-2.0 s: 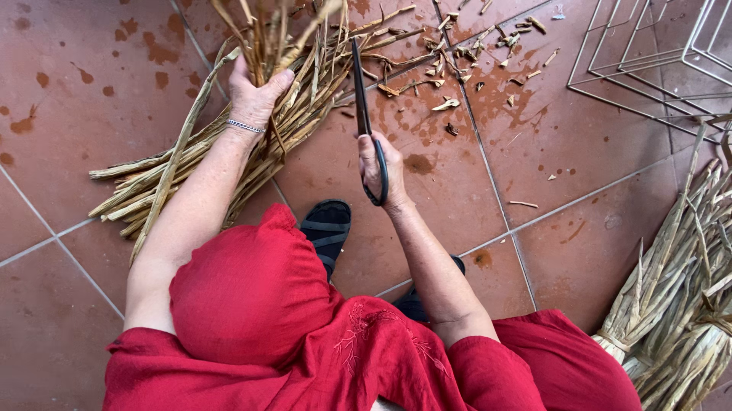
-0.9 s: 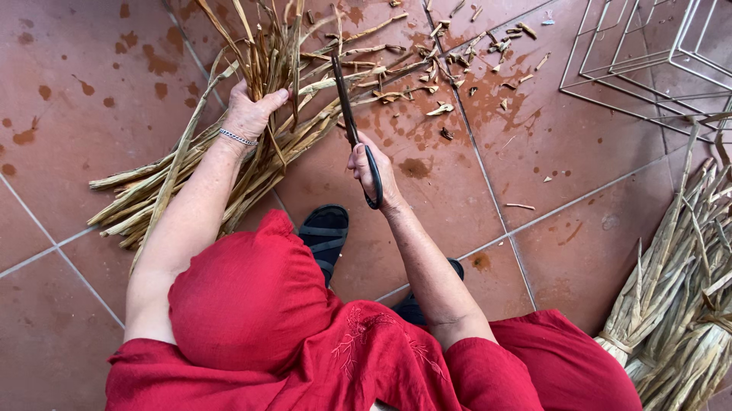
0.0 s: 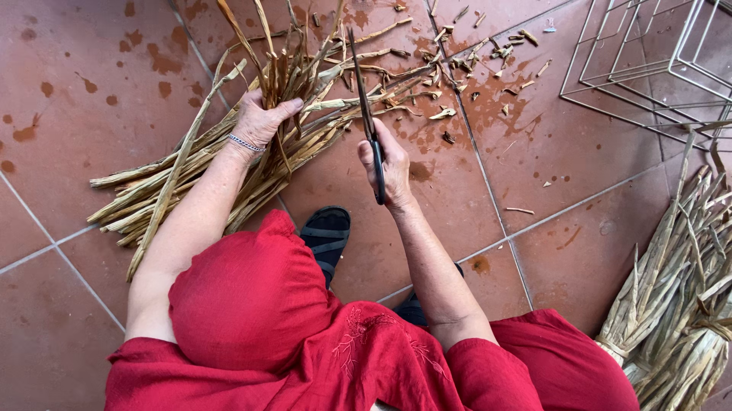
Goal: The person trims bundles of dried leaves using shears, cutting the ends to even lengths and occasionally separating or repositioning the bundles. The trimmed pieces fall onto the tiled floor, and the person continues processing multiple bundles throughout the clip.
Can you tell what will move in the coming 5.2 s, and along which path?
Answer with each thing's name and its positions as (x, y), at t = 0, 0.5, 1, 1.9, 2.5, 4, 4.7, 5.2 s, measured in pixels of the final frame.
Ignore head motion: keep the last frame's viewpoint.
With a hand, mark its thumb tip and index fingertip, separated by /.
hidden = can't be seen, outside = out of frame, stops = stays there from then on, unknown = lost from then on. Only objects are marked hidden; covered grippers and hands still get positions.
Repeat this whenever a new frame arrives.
large black shears: (369, 126) (379, 114) (372, 123) (363, 128) (361, 135) (375, 123) (353, 157) (349, 146)
left hand: (300, 104)/(297, 95) (306, 111)/(303, 98) (305, 108)/(302, 95) (301, 106)/(298, 94) (299, 103)/(294, 88) (293, 98)/(284, 87) (266, 78)/(258, 68) (318, 147)/(309, 81)
right hand: (360, 141)/(370, 119) (366, 130)/(379, 111) (360, 143)/(380, 118) (354, 144)/(364, 128) (354, 152)/(368, 130) (372, 132)/(363, 134) (346, 161)/(355, 175) (351, 155)/(343, 157)

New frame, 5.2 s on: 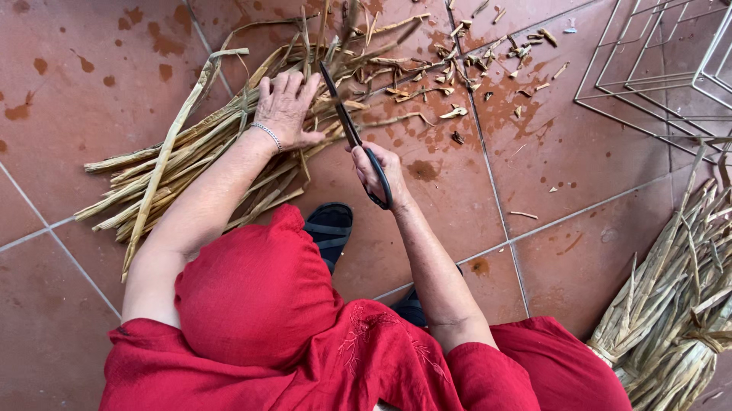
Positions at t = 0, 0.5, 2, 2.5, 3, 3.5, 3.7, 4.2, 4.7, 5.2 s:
large black shears: (355, 139) (371, 142) (357, 137) (357, 133) (364, 127) (358, 133) (356, 129) (352, 130) (375, 124) (435, 118)
long dark-ended dried leaf: hidden hidden (200, 119) (200, 114) (197, 115) (197, 121) (199, 123) (199, 121) (218, 129) (218, 129)
left hand: (322, 138)/(317, 70) (257, 27)/(247, 1) (292, 66)/(282, 54) (294, 68)/(295, 58) (292, 82)/(298, 74) (295, 82)/(294, 75) (297, 81)/(294, 76) (299, 82)/(296, 84) (292, 62)/(277, 54) (344, 145)/(345, 119)
right hand: (356, 149)/(348, 150) (370, 150)/(359, 144) (356, 140)/(348, 148) (360, 140)/(352, 134) (364, 137)/(364, 119) (363, 141)/(359, 124) (360, 139)/(357, 122) (357, 136)/(348, 123) (373, 131)/(363, 126) (441, 129)/(420, 117)

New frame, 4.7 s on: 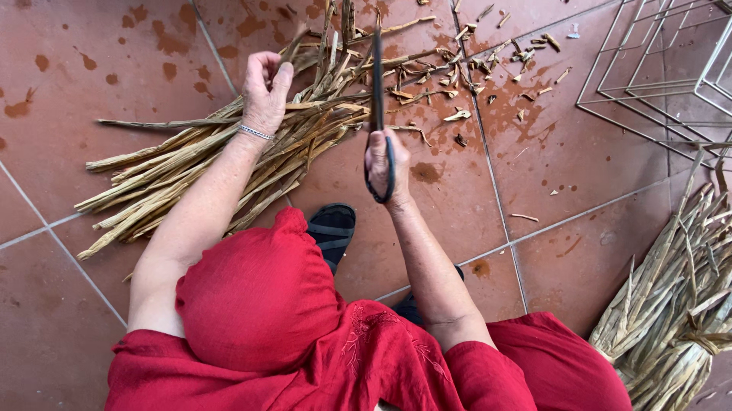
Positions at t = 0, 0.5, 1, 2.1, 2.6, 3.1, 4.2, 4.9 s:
large black shears: (379, 126) (438, 120) (426, 128) (385, 152) (391, 146) (384, 152) (356, 155) (353, 157)
loose bundle of dried leaves: (229, 148) (233, 138) (222, 131) (235, 124) (222, 130) stops
left hand: (296, 62)/(280, 54) (346, 146)/(348, 120) (310, 105)/(307, 77) (364, 106)/(363, 103) (295, 48)/(296, 10) (327, 111)/(318, 96) (322, 97)/(320, 89) (327, 105)/(321, 94)
right hand: (377, 133)/(366, 127) (445, 131)/(423, 119) (428, 139)/(410, 129) (381, 159)/(380, 155) (393, 153)/(378, 161) (384, 155)/(372, 161) (361, 165)/(348, 160) (362, 165)/(343, 160)

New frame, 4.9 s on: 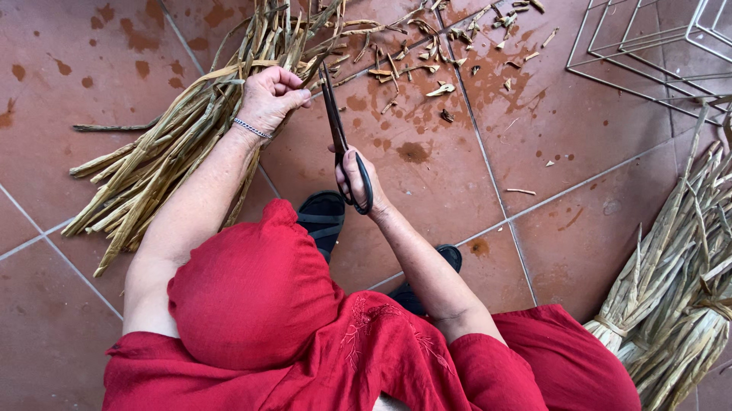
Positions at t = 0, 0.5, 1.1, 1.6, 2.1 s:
large black shears: (341, 144) (357, 136) (361, 131) (358, 132) (376, 130)
left hand: (309, 92)/(302, 82) (308, 100)/(302, 90) (305, 104)/(300, 97) (306, 109)/(303, 102) (333, 63)/(327, 51)
right hand: (349, 151)/(332, 148) (361, 145)/(345, 148) (360, 140)/(356, 130) (357, 141)/(352, 137) (374, 136)/(361, 139)

